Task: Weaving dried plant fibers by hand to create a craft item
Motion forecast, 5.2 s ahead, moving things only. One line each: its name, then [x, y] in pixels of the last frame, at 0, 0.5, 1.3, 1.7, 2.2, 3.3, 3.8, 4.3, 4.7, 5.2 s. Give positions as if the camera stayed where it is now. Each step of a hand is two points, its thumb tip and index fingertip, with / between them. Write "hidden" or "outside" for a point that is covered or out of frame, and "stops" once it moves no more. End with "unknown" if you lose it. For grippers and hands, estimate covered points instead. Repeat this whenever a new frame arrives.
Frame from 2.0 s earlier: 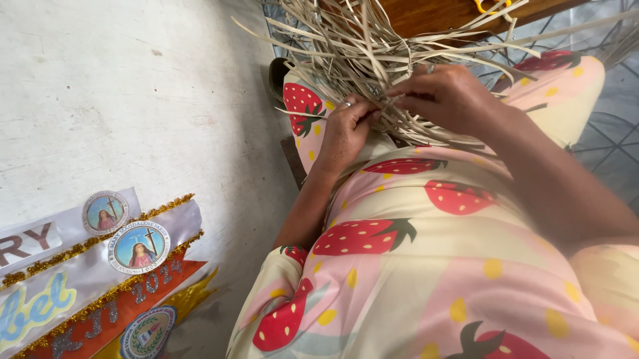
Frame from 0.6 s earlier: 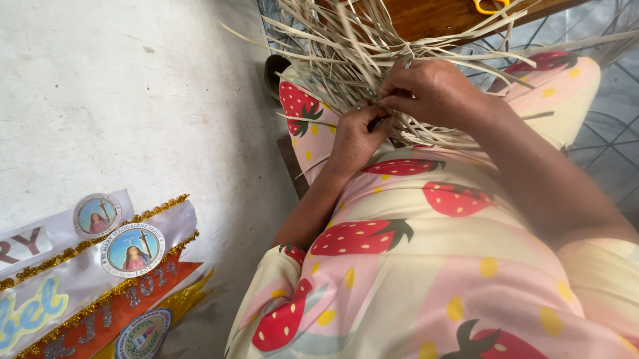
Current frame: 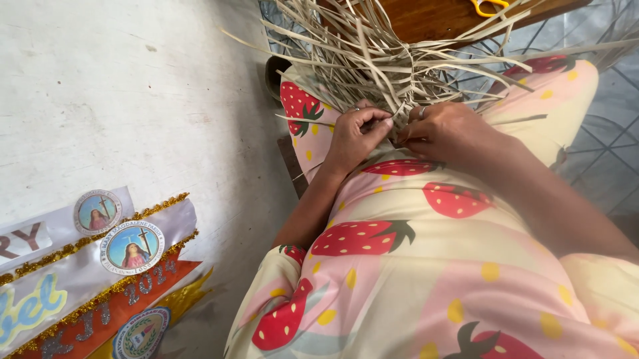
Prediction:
left hand: [391, 124]/[392, 118] [381, 114]/[383, 107] [387, 114]/[389, 107] [389, 114]/[391, 107] [369, 110]/[378, 109] [396, 103]/[394, 111] [369, 100]/[382, 105] [393, 109]/[392, 104] [387, 107]/[389, 101] [393, 120]/[392, 112]
right hand: [407, 147]/[408, 144] [425, 111]/[426, 103] [397, 140]/[401, 137] [391, 134]/[401, 139] [406, 123]/[412, 131] [397, 129]/[408, 137] [399, 128]/[407, 135] [397, 132]/[406, 136] [401, 132]/[405, 136] [386, 107]/[380, 110]

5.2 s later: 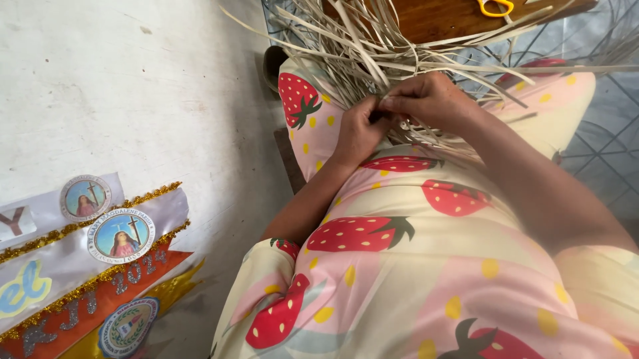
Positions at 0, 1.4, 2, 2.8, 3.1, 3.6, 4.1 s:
left hand: [394, 116]/[393, 109] [388, 105]/[390, 104] [397, 112]/[387, 121] [398, 104]/[392, 116] [394, 92]/[378, 121] [392, 99]/[392, 108] [389, 100]/[392, 101]
right hand: [388, 103]/[383, 106] [402, 115]/[399, 102] [395, 100]/[393, 86] [409, 122]/[406, 118] [412, 103]/[407, 96] stops

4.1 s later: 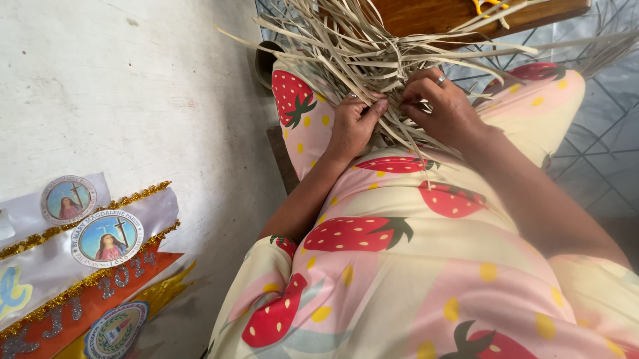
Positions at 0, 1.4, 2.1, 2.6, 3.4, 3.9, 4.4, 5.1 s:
partly woven dried fiber piece: [385, 80] [390, 90] [390, 79] [400, 84] [394, 77] [388, 80] [393, 79] [395, 81]
left hand: [385, 100]/[388, 102] [391, 107]/[384, 120] [378, 93]/[377, 101] [389, 98]/[381, 115] [380, 94]/[381, 95] stops
right hand: [403, 104]/[406, 95] [390, 73]/[397, 72] [400, 113]/[401, 103] [433, 44]/[447, 4] outside outside outside outside

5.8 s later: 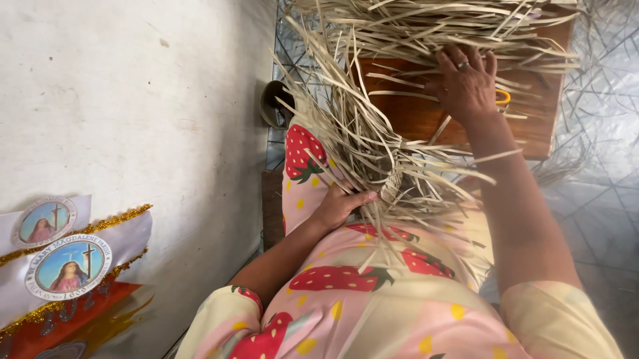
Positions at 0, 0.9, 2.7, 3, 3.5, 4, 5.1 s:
partly woven dried fiber piece: [384, 172] [391, 167] [409, 173] [394, 172] [405, 176] [409, 180] [408, 185]
single dried fiber strip: hidden [524, 24] hidden [432, 135] [404, 182] [411, 187] [402, 178]
left hand: [375, 196]/[376, 189] [381, 192]/[384, 181] [394, 187]/[394, 184] [401, 179]/[389, 194] [401, 177]/[395, 192] [396, 191]/[395, 196] [375, 187]/[371, 187]
right hand: [433, 88]/[438, 49] [457, 49]/[462, 52] unknown

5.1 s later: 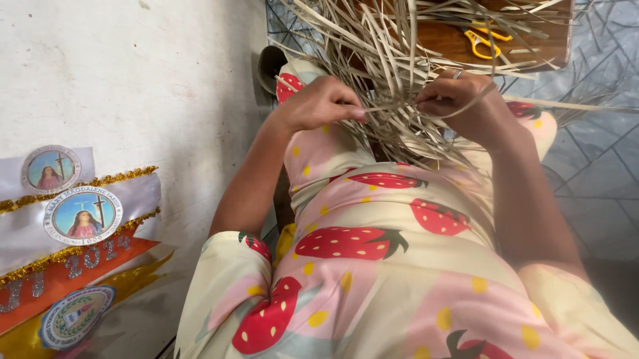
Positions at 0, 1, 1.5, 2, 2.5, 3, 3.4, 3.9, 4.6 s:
left hand: [364, 118]/[361, 120] [372, 103]/[371, 95] [386, 109]/[385, 99] [396, 115]/[396, 110] [391, 119]/[394, 118] [390, 118]/[394, 111] [389, 117]/[396, 107] stops
right hand: [419, 110]/[422, 103] [413, 109]/[413, 104] [404, 112]/[408, 103] [408, 112]/[412, 105] [494, 59]/[492, 52] [393, 116]/[395, 108] [399, 137]/[399, 133] [403, 131]/[399, 115] [402, 126]/[405, 119]

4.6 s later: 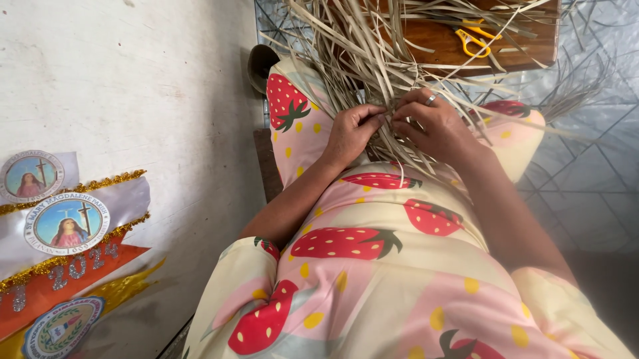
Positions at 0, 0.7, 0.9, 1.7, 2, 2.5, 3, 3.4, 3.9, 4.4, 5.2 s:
partly woven dried fiber piece: [391, 98] [390, 98] [392, 102] [389, 99] [389, 99] [389, 100] [385, 99] [386, 94] [383, 92] [379, 86] [377, 82]
left hand: [379, 111]/[389, 106] [386, 124]/[388, 115] [391, 123]/[387, 121] [378, 113]/[379, 114] [377, 111]/[378, 112] [388, 119]/[385, 121] [381, 110]/[380, 103] [379, 102]/[377, 105] [379, 95]/[377, 104] [369, 96]/[365, 88] [372, 87]/[369, 84]
right hand: [394, 124]/[397, 116] [396, 124]/[395, 122] [397, 139]/[399, 131] [388, 139]/[392, 129] [396, 126]/[401, 122] [395, 123]/[398, 118] [383, 112]/[389, 102] [391, 127]/[389, 121] [390, 107]/[393, 100] [388, 104]/[390, 100] [388, 96]/[392, 100]

